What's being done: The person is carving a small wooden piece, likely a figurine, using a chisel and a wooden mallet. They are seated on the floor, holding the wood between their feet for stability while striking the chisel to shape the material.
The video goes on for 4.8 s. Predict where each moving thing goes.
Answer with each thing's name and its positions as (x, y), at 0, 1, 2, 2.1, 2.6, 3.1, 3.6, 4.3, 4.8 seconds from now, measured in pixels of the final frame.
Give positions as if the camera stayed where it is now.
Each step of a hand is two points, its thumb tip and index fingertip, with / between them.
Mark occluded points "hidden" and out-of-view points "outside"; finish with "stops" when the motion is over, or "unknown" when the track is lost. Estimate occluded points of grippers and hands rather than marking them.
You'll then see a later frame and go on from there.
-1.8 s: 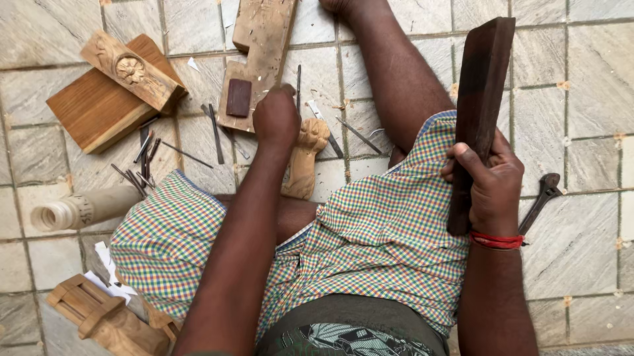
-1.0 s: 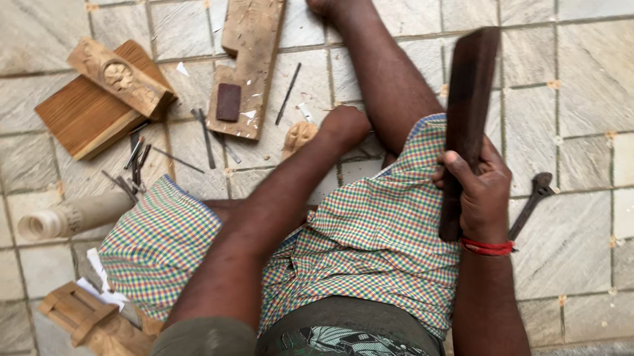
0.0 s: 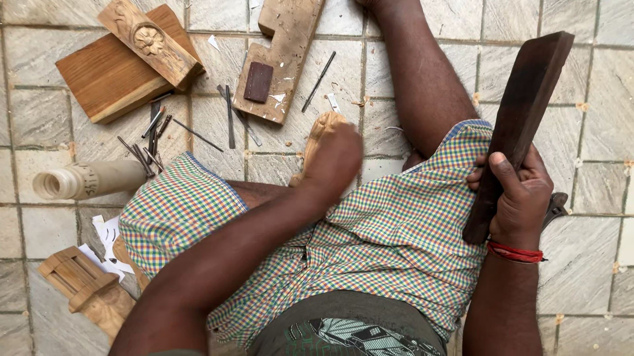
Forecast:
dark wooden mallet bar: (515, 136) (499, 124) (418, 106) (416, 107) (397, 105) (368, 98) (393, 102) (347, 98) (353, 122)
thin metal chisel: hidden (320, 96) (314, 92) (314, 93) (316, 97) (319, 100) (294, 111) (300, 111) hidden
left hand: (336, 162)/(338, 148) (327, 108)/(325, 99) (322, 106)/(319, 99) (322, 106)/(318, 100) (324, 110)/(320, 101) (324, 114)/(321, 107) (306, 112)/(308, 110) (311, 117)/(308, 113) (318, 125)/(310, 113)
right hand: (496, 152)/(500, 138) (472, 160)/(491, 132) (403, 142)/(439, 94) (401, 146)/(437, 101) (388, 150)/(423, 105) (382, 141)/(392, 99) (387, 144)/(417, 99) (363, 138)/(373, 96) (369, 138)/(358, 107)

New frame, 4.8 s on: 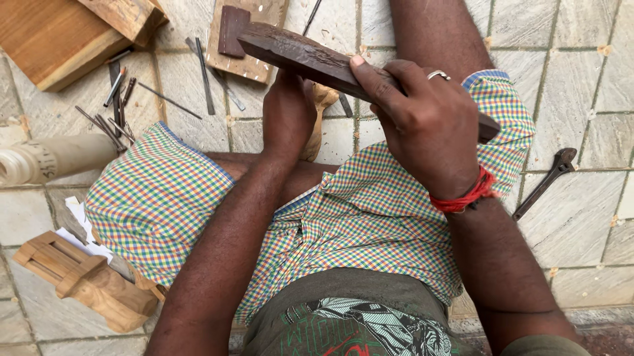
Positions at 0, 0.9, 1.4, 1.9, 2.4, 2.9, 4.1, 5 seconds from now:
dark wooden mallet bar: (352, 79) (400, 63) (365, 63) (362, 87) (369, 82) (533, 98) (553, 105) (548, 79)
thin metal chisel: hidden hidden hidden hidden hidden (272, 34) (274, 87) (274, 87)
left hand: (308, 82)/(298, 67) (320, 80)/(318, 73) (318, 79)/(317, 69) (317, 88)/(316, 71) (319, 82)/(317, 69) (286, 64)/(276, 47) (321, 111)/(292, 122) (206, 79)/(192, 77)
right hand: (370, 98)/(359, 60) (400, 112)/(432, 53) (380, 110)/(402, 63) (378, 111)/(375, 75) (384, 123)/(396, 71) (508, 127)/(527, 88) (531, 131)/(543, 89) (525, 108)/(531, 83)

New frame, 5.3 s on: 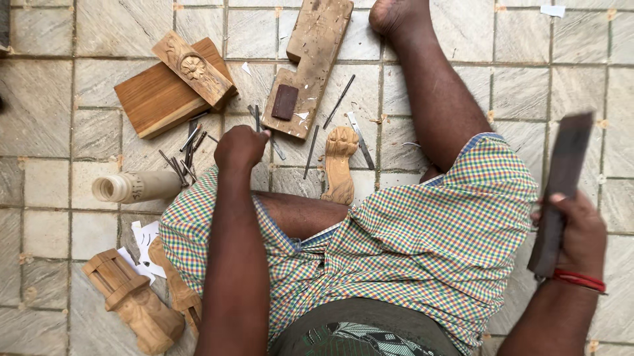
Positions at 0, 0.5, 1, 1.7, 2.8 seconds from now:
dark wooden mallet bar: (561, 190) (523, 168) (531, 164) (530, 172) (583, 140)
wide flat steel chisel: (361, 139) (361, 139) (361, 139) (363, 128) (367, 107)
left hand: (269, 135)/(256, 146) (244, 151)/(247, 146) (296, 147)/(295, 150) (381, 159)/(383, 153) (368, 125)/(365, 118)
right hand: (553, 199)/(550, 197) (508, 226)/(503, 221) (504, 220)/(509, 216) (500, 219)/(507, 215) (545, 182)/(599, 132)

